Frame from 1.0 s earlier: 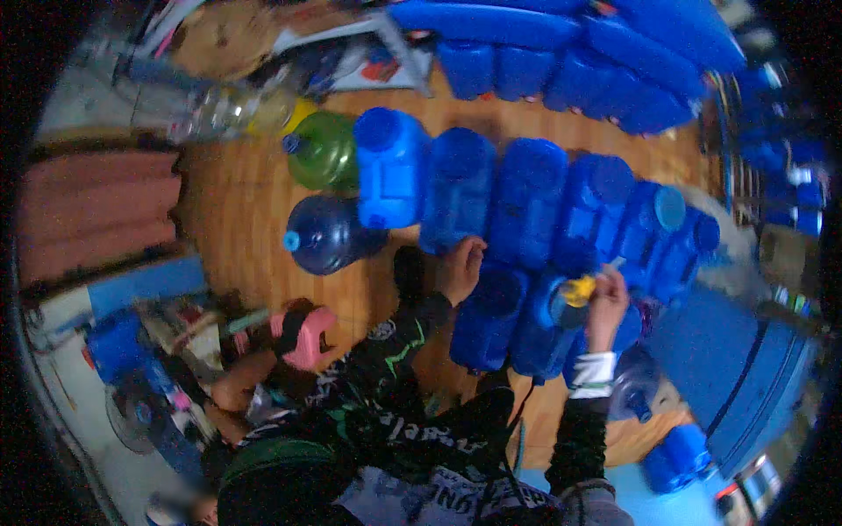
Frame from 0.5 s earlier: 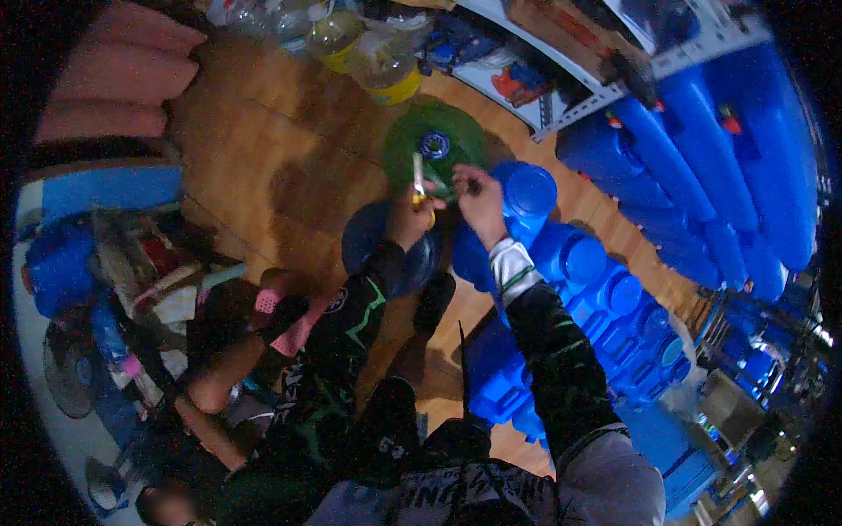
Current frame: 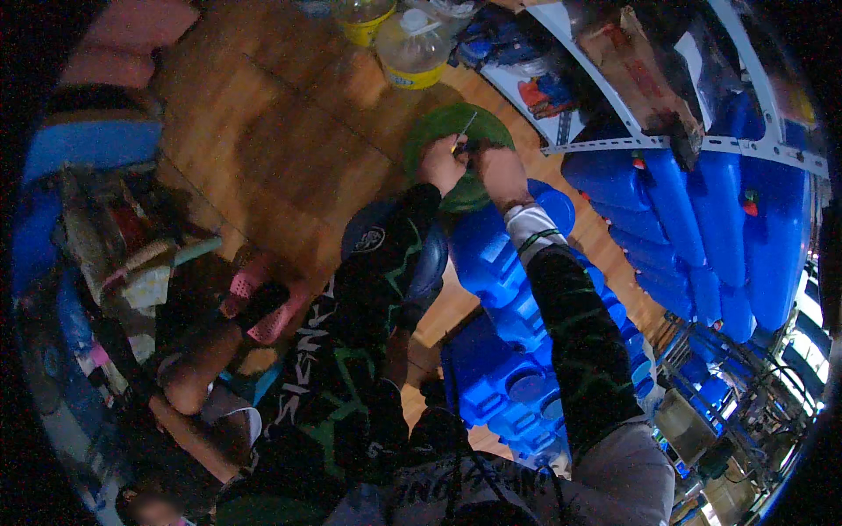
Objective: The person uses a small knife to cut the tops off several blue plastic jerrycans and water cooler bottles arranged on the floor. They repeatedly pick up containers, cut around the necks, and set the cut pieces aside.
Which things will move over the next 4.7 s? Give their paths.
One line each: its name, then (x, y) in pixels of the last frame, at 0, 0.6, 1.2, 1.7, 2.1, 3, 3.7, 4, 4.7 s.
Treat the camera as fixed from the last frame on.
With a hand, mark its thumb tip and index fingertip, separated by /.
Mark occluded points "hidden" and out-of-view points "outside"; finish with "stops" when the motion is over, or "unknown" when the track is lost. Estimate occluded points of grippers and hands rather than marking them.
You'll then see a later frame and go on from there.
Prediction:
yellow-handled scissors: (462, 137) (476, 153) (454, 129) (443, 165) (445, 154) (504, 330) (554, 438) (525, 437) (534, 441)
printed plastic bottle-neck seal: hidden hidden (468, 173) (465, 177) (484, 223) (521, 335) hidden hidden hidden
left hand: (465, 156)/(462, 138) (465, 160)/(459, 153) (470, 140)/(463, 142) (460, 161)/(458, 156) (455, 150)/(449, 151) (519, 329)/(509, 331) (559, 438)/(553, 441) (532, 431)/(526, 434) (533, 439)/(537, 437)
right hand: (482, 160)/(484, 162) (477, 170)/(481, 168) (481, 159)/(477, 156) (481, 166)/(482, 169) (469, 188)/(475, 188) (518, 350)/(515, 350) (567, 426)/(570, 427) (559, 389)/(562, 385) (560, 443)/(562, 437)

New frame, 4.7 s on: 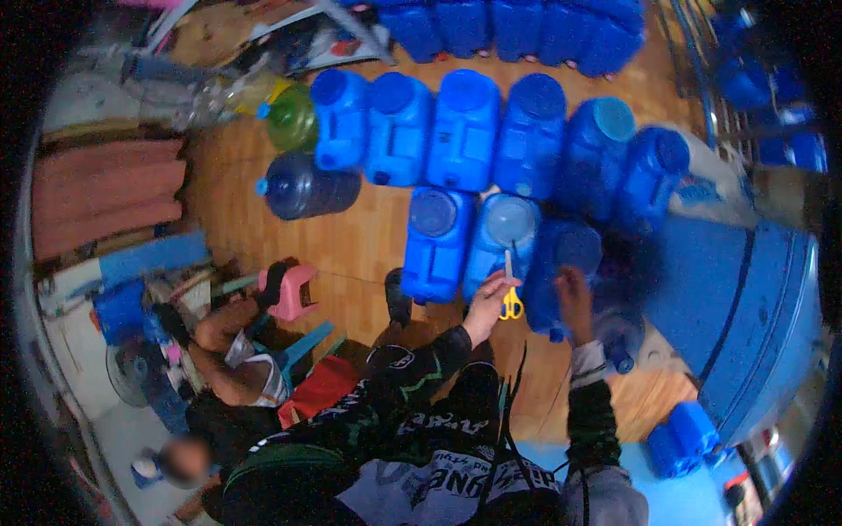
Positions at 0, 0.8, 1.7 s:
blue plastic jerrycan with blue lid: (397, 129) (396, 129) (367, 244)
left hand: (505, 287)/(513, 284) (337, 169)/(326, 159) (341, 157)/(331, 146)
right hand: (559, 280)/(562, 273) (387, 157)/(412, 153) (355, 275)/(369, 273)

